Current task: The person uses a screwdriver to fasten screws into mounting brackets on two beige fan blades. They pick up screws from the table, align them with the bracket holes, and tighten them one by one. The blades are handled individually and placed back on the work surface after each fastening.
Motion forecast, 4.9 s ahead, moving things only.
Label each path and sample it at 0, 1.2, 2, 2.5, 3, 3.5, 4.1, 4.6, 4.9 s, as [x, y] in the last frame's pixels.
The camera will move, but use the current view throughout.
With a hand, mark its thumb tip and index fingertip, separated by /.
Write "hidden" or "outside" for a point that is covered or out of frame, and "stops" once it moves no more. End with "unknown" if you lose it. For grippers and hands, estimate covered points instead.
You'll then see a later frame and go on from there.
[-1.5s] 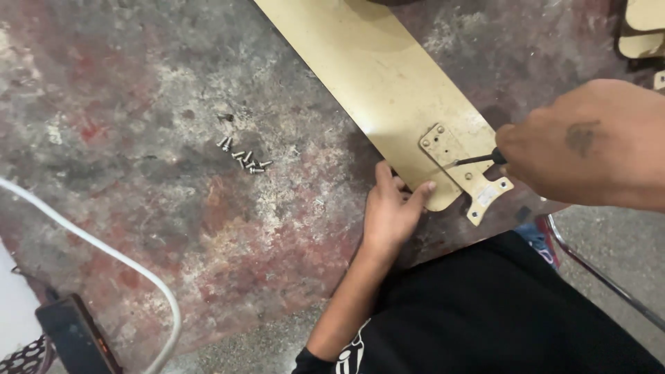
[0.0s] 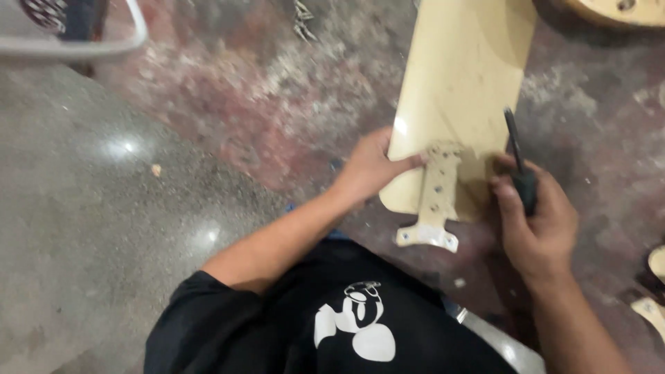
beige fan blade with mounting bracket: [462, 93] [474, 50] [474, 50] [474, 50] [474, 50] [474, 50] [474, 50] [465, 77] [466, 75]
screwdriver with dark green handle: [521, 166] hidden hidden hidden hidden [598, 97] [574, 89] [567, 87] [559, 87]
left hand: [425, 157]/[424, 144] [296, 1]/outside [310, 34]/outside [294, 5]/outside [282, 9]/outside [304, 23]/outside [306, 104]/[321, 81] [415, 130]/[423, 119] [448, 131]/[457, 121]
right hand: [504, 181]/[506, 166] [602, 136]/[583, 140] [592, 149]/[574, 155] unknown

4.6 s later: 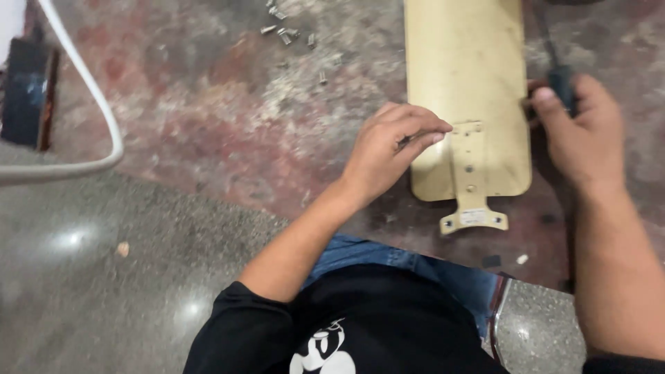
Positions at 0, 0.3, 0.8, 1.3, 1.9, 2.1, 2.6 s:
beige fan blade with mounting bracket: [465, 81] [468, 80] [473, 81] [479, 76] [461, 69] [458, 71] [460, 78]
screwdriver with dark green handle: [557, 71] [551, 73] [549, 76] outside [591, 100] [578, 108] [561, 112]
small silver screw: [265, 44] [265, 44] [265, 44] [265, 44] [464, 146] [467, 148] [466, 151]
left hand: [434, 142]/[439, 129] [462, 135]/[468, 124] [468, 143]/[476, 130] [431, 106]/[409, 52] [457, 161]/[459, 139] [457, 160]/[460, 144] [457, 158]/[457, 147]
right hand: [543, 95]/[541, 96] [538, 98]/[538, 96] [535, 101]/[544, 105] outside/[654, 96] outside/[574, 136] [648, 80]/[561, 146] [616, 81]/[549, 148]

